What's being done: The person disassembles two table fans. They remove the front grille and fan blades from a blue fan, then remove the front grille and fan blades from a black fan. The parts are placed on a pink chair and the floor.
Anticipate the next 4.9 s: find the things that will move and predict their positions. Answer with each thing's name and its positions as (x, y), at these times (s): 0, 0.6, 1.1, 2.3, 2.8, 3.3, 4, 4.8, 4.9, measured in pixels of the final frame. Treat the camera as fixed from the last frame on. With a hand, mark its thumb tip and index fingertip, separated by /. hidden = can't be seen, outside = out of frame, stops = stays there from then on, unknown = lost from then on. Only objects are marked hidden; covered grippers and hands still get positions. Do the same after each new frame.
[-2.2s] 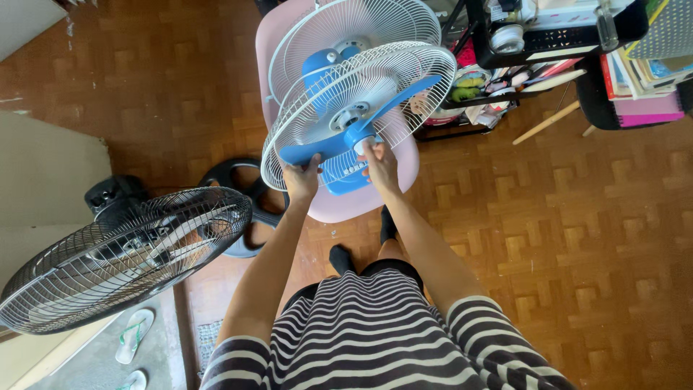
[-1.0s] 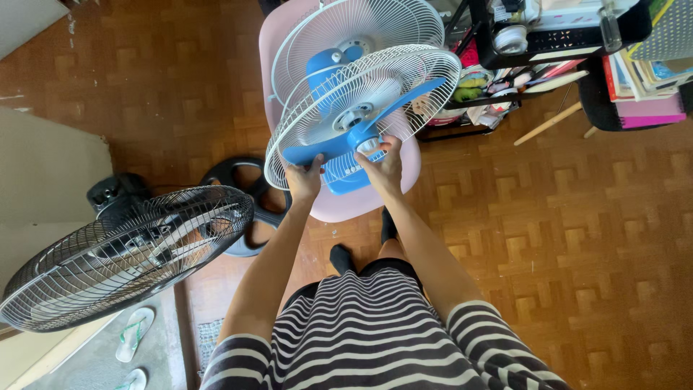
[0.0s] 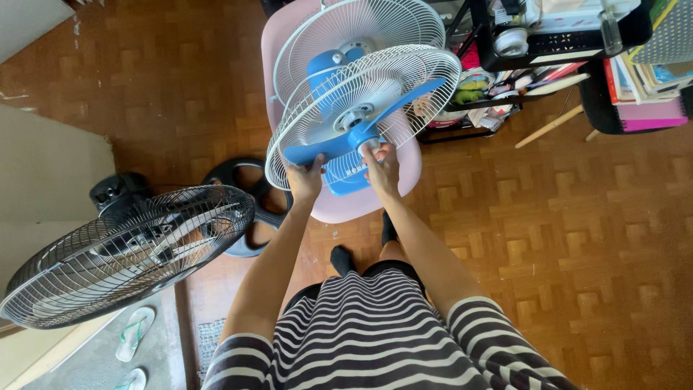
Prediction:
white blade cap: (369, 146) (368, 149) (371, 148) (369, 148) (371, 148) (372, 147) (395, 158) hidden hidden
left hand: (322, 156)/(320, 159) (322, 156)/(320, 160) (322, 156)/(320, 156) (321, 156)/(319, 157) (321, 156)/(310, 151) (321, 155)/(313, 153) (336, 173)/(333, 174) (352, 132)/(362, 126) (352, 134)/(361, 128)
right hand: (366, 143)/(374, 147) (371, 143)/(374, 150) (364, 145)/(378, 144) (368, 143)/(379, 146) (364, 143)/(379, 144) (364, 142)/(370, 148) (392, 137)/(387, 140) (356, 140)/(368, 147) (356, 142)/(368, 146)

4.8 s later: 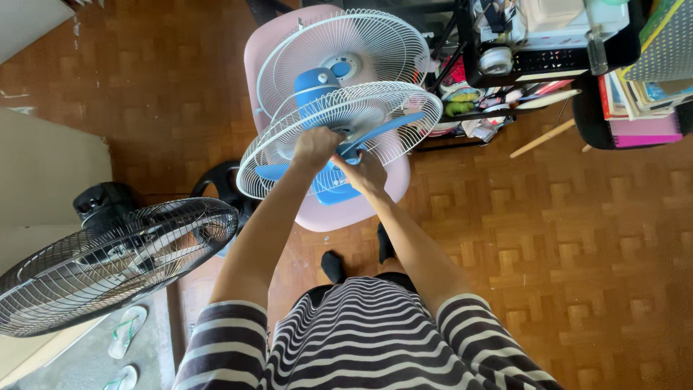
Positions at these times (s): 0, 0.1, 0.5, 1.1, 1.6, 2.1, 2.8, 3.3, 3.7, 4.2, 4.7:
blue fan blade: (349, 153) (349, 154) (346, 153) (370, 214) (414, 165) (527, 81) (373, 96) (361, 88) (362, 88) (343, 89) (344, 100)
white rear fan grille: (340, 135) (340, 135) (340, 135) (340, 135) (340, 135) (346, 127) (360, 117) stops
white front fan grille with blue center: (342, 67) (342, 67) (342, 67) (342, 67) (342, 67) (342, 67) (342, 67) (342, 67) (378, 85) (328, 92) (325, 90)
left hand: (331, 147)/(341, 141) (331, 148)/(340, 143) (331, 149)/(343, 140) (332, 123)/(335, 124) (339, 136)/(347, 124) (337, 96)/(327, 84) (349, 109)/(336, 103) (361, 99)/(340, 79) (334, 54)/(329, 41) (266, 73)/(270, 67) (261, 75)/(260, 65)
right hand: (331, 157)/(346, 163) (331, 159)/(345, 162) (324, 162)/(349, 151) (355, 218)/(371, 208) (398, 168)/(408, 161) (510, 80)/(505, 85) (364, 108)/(369, 117) (345, 106)/(360, 117) (347, 110)/(361, 119) (332, 122)/(344, 119) (337, 133)/(341, 128)

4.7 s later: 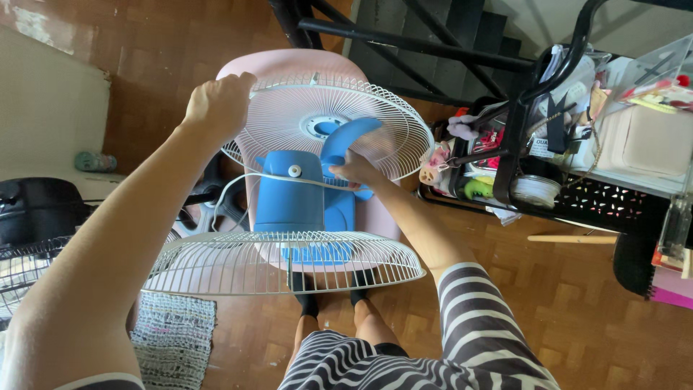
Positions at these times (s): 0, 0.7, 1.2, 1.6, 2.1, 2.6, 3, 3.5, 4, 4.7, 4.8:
blue fan blade: (332, 165) (346, 193) stops
white blade cap: hidden hidden hidden (371, 267) hidden hidden hidden hidden (319, 342) stops
white rear fan grille: (285, 260) (285, 260) (285, 260) (303, 274) (303, 255) (302, 253) (302, 251) (306, 246) (304, 247) (304, 252) (305, 252)
white front fan grille with blue center: (325, 127) (335, 131) (337, 144) stops
white grille lock nut: (294, 258) (294, 258) (294, 258) (294, 258) (294, 258) (285, 276) (286, 269) (281, 278) (280, 277) (281, 282) (289, 273)
left hand: (241, 99)/(245, 84) (268, 102)/(261, 60) (282, 264)/(278, 215) (216, 311)/(197, 269) (211, 257)/(216, 227) (220, 255)/(227, 223) (224, 248)/(229, 222) (225, 245)/(232, 217) (226, 248)/(230, 219) (224, 255)/(227, 225) (224, 255)/(228, 225)
right hand: (329, 169)/(339, 159) (384, 170)/(380, 178) (373, 239)/(379, 227) (376, 252)/(382, 232) (354, 222)/(353, 214) (335, 200)/(329, 192) (337, 191)/(329, 196) (334, 194)/(328, 195) (328, 198)/(332, 201) (341, 204)/(329, 208) (344, 201)/(335, 200)

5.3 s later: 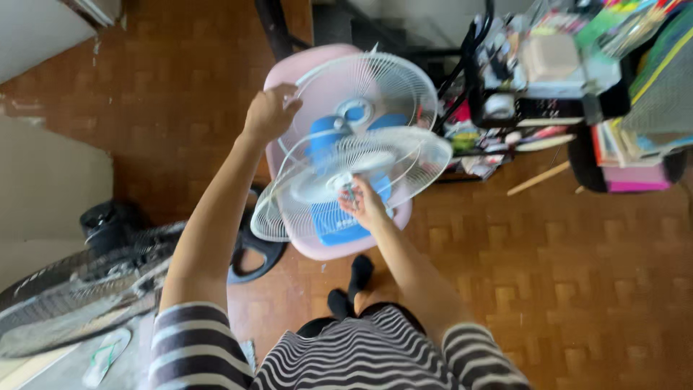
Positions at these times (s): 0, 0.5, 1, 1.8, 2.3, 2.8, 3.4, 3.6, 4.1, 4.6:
white rear fan grille: (346, 181) (351, 192) (363, 181) (365, 168) stops
white front fan grille with blue center: (354, 113) (347, 115) (328, 118) (335, 112) stops
white grille lock nut: (345, 184) (350, 189) (357, 181) (365, 171) stops
left hand: (300, 100)/(295, 87) (293, 93)/(293, 90) (267, 106)/(265, 100) (343, 162)/(354, 140) stops
right hand: (357, 178)/(352, 187) (361, 188)/(353, 196) (370, 179)/(363, 189) (356, 177)/(377, 164) (359, 176)/(381, 167) (365, 169)/(382, 167) (373, 167)/(369, 174) (358, 176)/(381, 170) (378, 164)/(384, 169) (377, 169)/(371, 177)

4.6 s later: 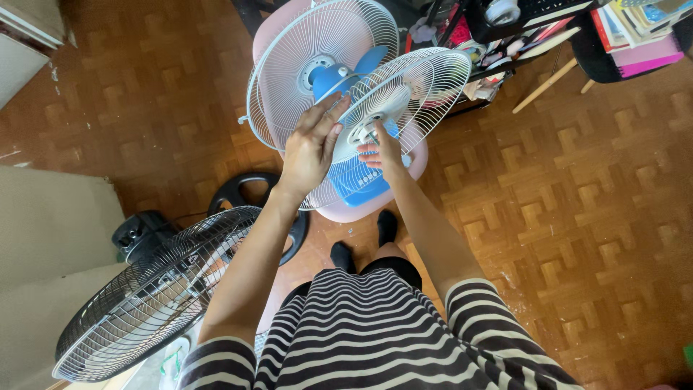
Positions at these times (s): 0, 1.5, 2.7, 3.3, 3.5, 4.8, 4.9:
white grille lock nut: (367, 133) (367, 131) (370, 132) (372, 142) (384, 158) (376, 116) (364, 112)
left hand: (342, 125)/(347, 98) (342, 124)/(346, 98) (343, 126)/(347, 99) (342, 126)/(346, 98) (338, 128)/(335, 90) (256, 149)/(263, 135) (245, 152)/(251, 137)
right hand: (375, 127)/(371, 138) (371, 124)/(372, 130) (367, 130)/(383, 123) (378, 132)/(377, 133) (404, 151)/(391, 150) (375, 106)/(365, 79) (380, 95)/(375, 59)

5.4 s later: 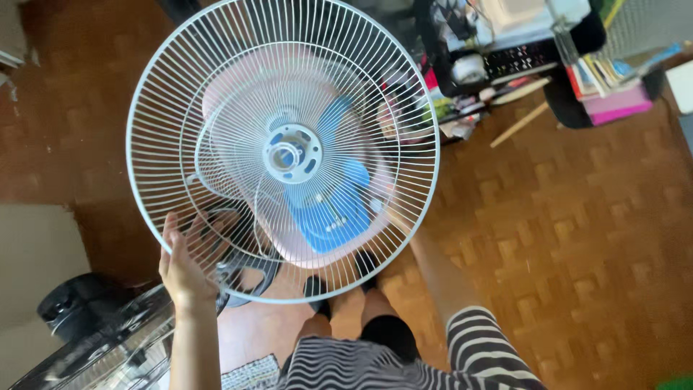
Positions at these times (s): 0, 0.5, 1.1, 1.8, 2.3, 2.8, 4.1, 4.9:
white blade cap: (376, 205) (381, 186) (389, 153) (240, 136) (200, 142) (223, 147) (255, 141) (337, 164)
white rear fan grille: (291, 153) (287, 163) (290, 160) (174, 154) (132, 168) (152, 170) (180, 158) (292, 168)
white grille lock nut: (284, 157) (280, 167) (285, 165) (171, 162) (129, 176) (151, 178) (176, 164) (290, 170)
blue table fan body: (316, 195) (316, 195) (316, 195) (316, 195) (301, 188) (301, 190) (335, 238) (382, 272)
left hand: (173, 230)/(175, 211) (182, 256)/(178, 240) (174, 249)/(175, 231) (60, 298)/(68, 273) (32, 328)/(40, 300) (49, 313)/(56, 289) (60, 282)/(66, 258) (197, 236)/(200, 221)
right hand: (430, 173)/(433, 169) (400, 167)/(403, 165) (394, 167)/(400, 139) (336, 150)/(330, 136) (294, 173)/(296, 130) (291, 168)/(303, 120) (321, 208)/(324, 186) (384, 258)/(395, 210)

